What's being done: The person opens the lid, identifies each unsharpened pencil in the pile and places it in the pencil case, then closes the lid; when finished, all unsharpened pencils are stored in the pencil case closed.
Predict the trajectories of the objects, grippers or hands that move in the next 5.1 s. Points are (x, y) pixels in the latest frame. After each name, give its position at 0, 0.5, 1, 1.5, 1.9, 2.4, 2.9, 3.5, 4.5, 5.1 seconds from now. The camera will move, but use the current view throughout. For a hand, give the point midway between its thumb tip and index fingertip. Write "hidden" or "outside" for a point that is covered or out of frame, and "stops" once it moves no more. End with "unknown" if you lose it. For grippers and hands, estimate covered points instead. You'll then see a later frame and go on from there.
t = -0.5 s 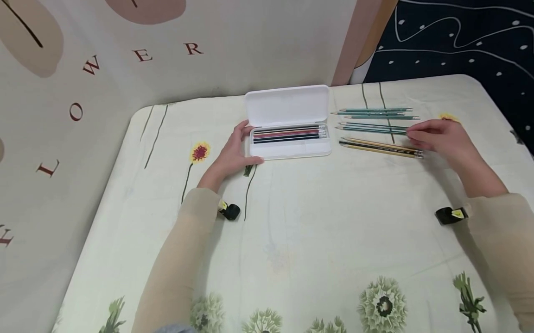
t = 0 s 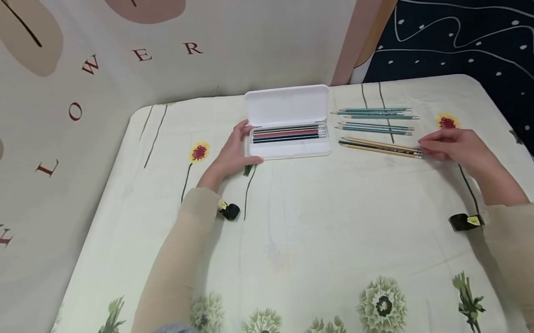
black patterned pencil: (380, 148) (380, 148) (379, 148) (379, 148) (379, 142) (380, 133) (376, 128) (365, 125) (337, 120) (316, 122)
right hand: (411, 141) (409, 149) (414, 151) (412, 151) (412, 140) (417, 130) (413, 123) (402, 120) (369, 111) (346, 112)

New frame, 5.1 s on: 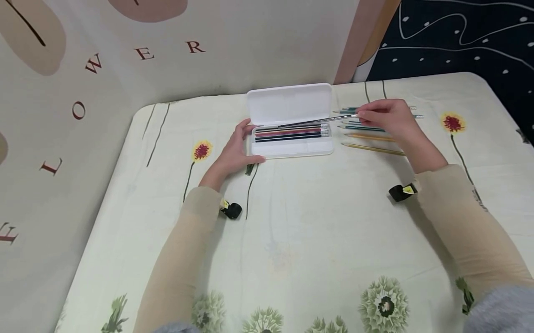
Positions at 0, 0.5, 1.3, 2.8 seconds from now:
black patterned pencil: (319, 121) (303, 124) (293, 128) (292, 130)
right hand: (349, 111) (334, 113) (326, 120) (324, 98)

